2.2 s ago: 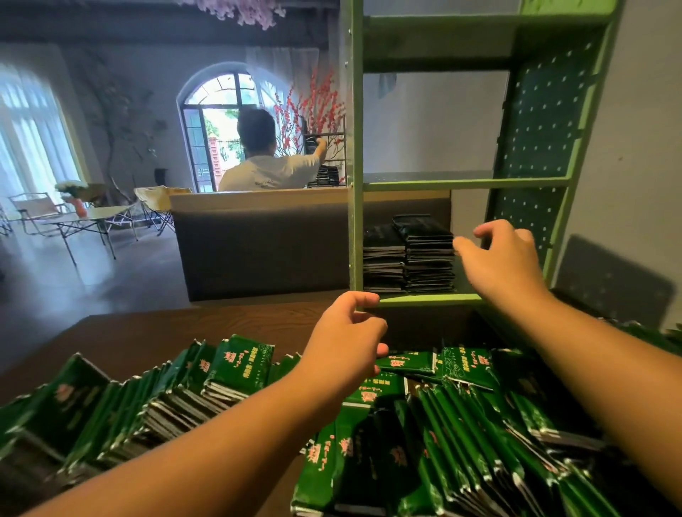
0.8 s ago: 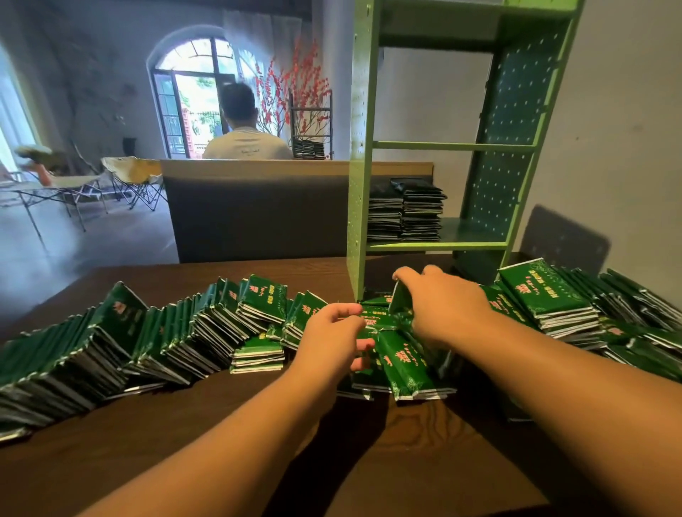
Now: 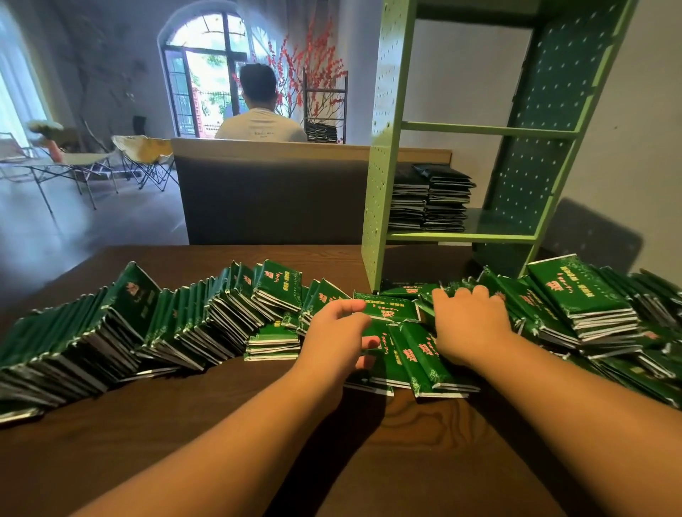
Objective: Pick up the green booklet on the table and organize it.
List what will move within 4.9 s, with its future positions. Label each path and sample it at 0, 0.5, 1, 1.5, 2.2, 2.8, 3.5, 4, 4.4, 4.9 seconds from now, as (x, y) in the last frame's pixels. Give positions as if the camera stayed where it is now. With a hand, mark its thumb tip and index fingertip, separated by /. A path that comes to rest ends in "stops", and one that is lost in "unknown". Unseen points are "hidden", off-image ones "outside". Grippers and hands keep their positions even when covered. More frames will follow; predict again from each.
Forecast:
bunch of green booklets: (453, 307) (380, 269) (332, 291) (333, 292) (318, 282) (335, 278) (321, 291) (325, 290) (325, 291) (323, 300)
left hand: (366, 319)/(370, 305) (346, 290)/(351, 276) (317, 291)/(326, 283) (307, 292)/(327, 288) (296, 284)/(310, 273) (275, 281)/(278, 270) (297, 278)/(305, 256) (310, 288)/(313, 270) (310, 295)/(311, 273) (298, 292)/(296, 275)
right hand: (445, 330)/(444, 294) (372, 270)/(373, 228) (332, 290)/(340, 276) (344, 294)/(343, 270) (365, 278)/(354, 266) (365, 276)/(378, 267) (343, 294)/(335, 271) (350, 288)/(343, 271) (351, 287)/(347, 274) (347, 292)/(349, 279)

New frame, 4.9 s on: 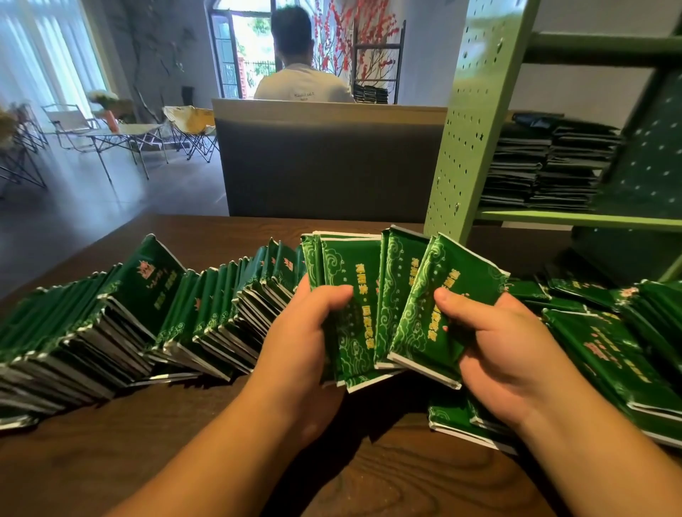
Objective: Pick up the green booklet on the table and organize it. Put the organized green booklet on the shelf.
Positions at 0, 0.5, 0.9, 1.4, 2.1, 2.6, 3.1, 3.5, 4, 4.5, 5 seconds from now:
bunch of green booklets: (396, 307) (408, 298) (404, 301) (400, 316) (394, 313) (412, 320) (396, 344) (403, 352) (415, 298) (522, 231) outside
left hand: (362, 293)/(354, 264) (380, 292)/(363, 235) (372, 293)/(367, 248) (388, 283)/(383, 265) (375, 331)/(387, 282) (378, 336)/(394, 260) (383, 358)/(373, 269) (392, 381)/(392, 296) (404, 310)/(385, 236) (526, 229)/(521, 175) (675, 154)/(601, 128)
right hand: (433, 296)/(429, 275) (439, 289)/(447, 282) (424, 302)/(421, 275) (439, 323)/(399, 280) (411, 318)/(414, 273) (411, 357)/(392, 309) (388, 406)/(385, 274) (393, 406)/(376, 299) (405, 315)/(423, 251) (522, 237)/(523, 197) outside

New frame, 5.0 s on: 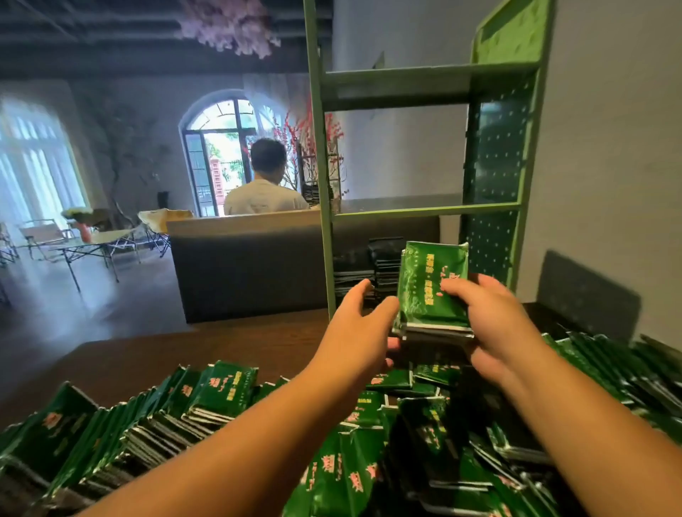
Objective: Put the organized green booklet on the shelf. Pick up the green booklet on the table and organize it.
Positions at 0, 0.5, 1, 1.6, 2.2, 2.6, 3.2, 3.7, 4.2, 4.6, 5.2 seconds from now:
bunch of green booklets: (435, 290) (460, 257) (449, 283) (446, 285) stops
bunch of green booklets: (517, 426) (517, 426) (517, 426) (517, 426) (517, 426) (517, 426) (494, 398) (433, 402) (351, 390) (287, 397) (285, 402)
left hand: (398, 297)/(376, 273) (371, 298)/(358, 272) (370, 297)/(360, 268) (362, 308)/(363, 289) (415, 360)/(420, 344) (436, 385)/(444, 368) (423, 398)/(431, 381) (409, 422)/(418, 414) (346, 371)/(377, 375) (260, 387)/(280, 363) (223, 411)/(247, 392)
right hand: (436, 283)/(440, 273) (468, 245)/(489, 229) (456, 266)/(465, 270) (440, 260)/(454, 259) (464, 348)/(474, 309) (472, 460)/(471, 371) (499, 434)/(476, 406) (430, 415)/(408, 369) (332, 420)/(335, 348) (257, 400)/(298, 357) (275, 410)/(278, 391)

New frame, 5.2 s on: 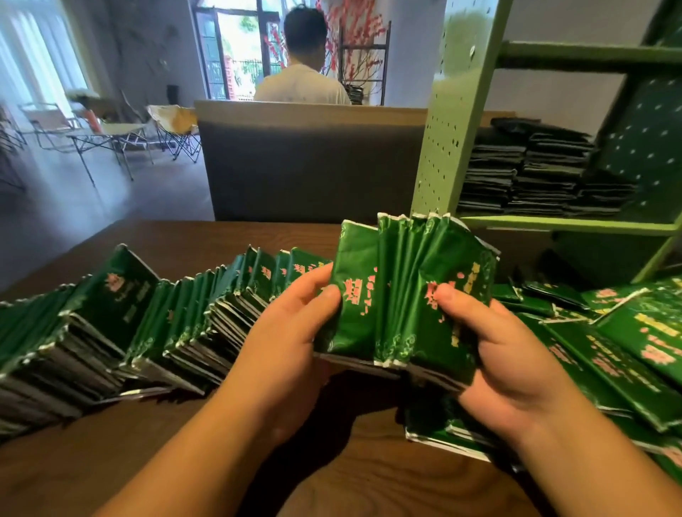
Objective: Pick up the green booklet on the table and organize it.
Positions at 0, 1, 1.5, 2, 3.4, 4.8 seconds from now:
bunch of green booklets: (407, 298) (398, 308) (386, 322) (386, 310) (388, 317) (401, 304)
left hand: (347, 296)/(372, 279) (320, 263)/(394, 289) (366, 317)/(383, 302) (341, 280)/(356, 288) (371, 323)/(369, 281) (364, 324)/(356, 280)
right hand: (432, 301)/(406, 284) (443, 310)/(388, 288) (401, 321)/(376, 298) (423, 307)/(414, 288) (414, 317)/(394, 289) (411, 293)/(433, 300)

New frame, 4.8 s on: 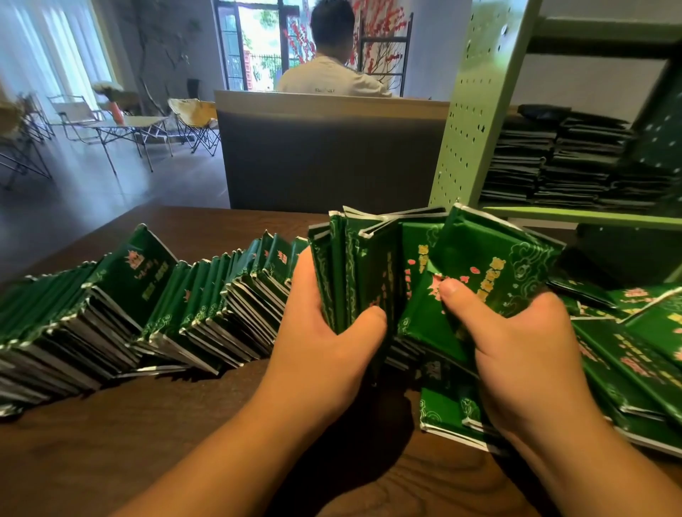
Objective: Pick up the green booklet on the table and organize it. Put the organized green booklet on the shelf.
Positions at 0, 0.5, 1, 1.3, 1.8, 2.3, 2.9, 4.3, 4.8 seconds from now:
bunch of green booklets: (421, 288) (407, 306) (407, 308) (415, 317) (393, 335) (393, 335) (399, 323) outside (653, 132)
left hand: (381, 307)/(375, 261) (400, 304)/(381, 266) (396, 318)/(395, 280) (368, 343)/(388, 269) (375, 356)/(367, 258) (394, 337)/(392, 258) (384, 315)/(363, 238) outside/(660, 122) (576, 171)/(577, 159)
right hand: (433, 277)/(453, 287) (442, 314)/(407, 279) (428, 324)/(411, 274) (407, 360)/(400, 288) (388, 376)/(394, 269) (389, 359)/(391, 280) (394, 352)/(394, 284) outside outside

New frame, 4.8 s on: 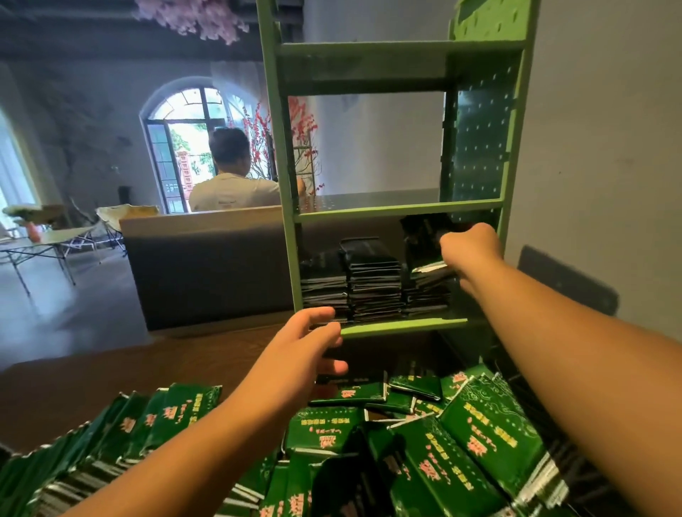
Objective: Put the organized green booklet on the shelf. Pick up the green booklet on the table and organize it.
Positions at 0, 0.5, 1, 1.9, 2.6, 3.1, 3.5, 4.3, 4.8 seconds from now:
bunch of green booklets: (432, 250) (421, 261) (420, 262) stops
bunch of green booklets: (499, 439) (499, 439) (499, 439) (502, 425) (454, 412) (409, 448) (370, 424) (247, 440) (239, 448)
left hand: (336, 323)/(343, 308) (335, 335)/(340, 319) (336, 340)/(343, 323) (427, 409)/(434, 389) (389, 453)/(393, 438) (362, 465)/(362, 453) (352, 432)/(363, 436) (195, 455)/(205, 411) (168, 454)/(172, 417)
right hand: (448, 245)/(463, 235) (421, 229)/(437, 246) (422, 238)/(434, 248) (481, 437)/(516, 376) (437, 425)/(464, 412) (379, 447)/(410, 455) (349, 434)/(349, 437) (212, 453)/(238, 411) (241, 446)/(247, 408)

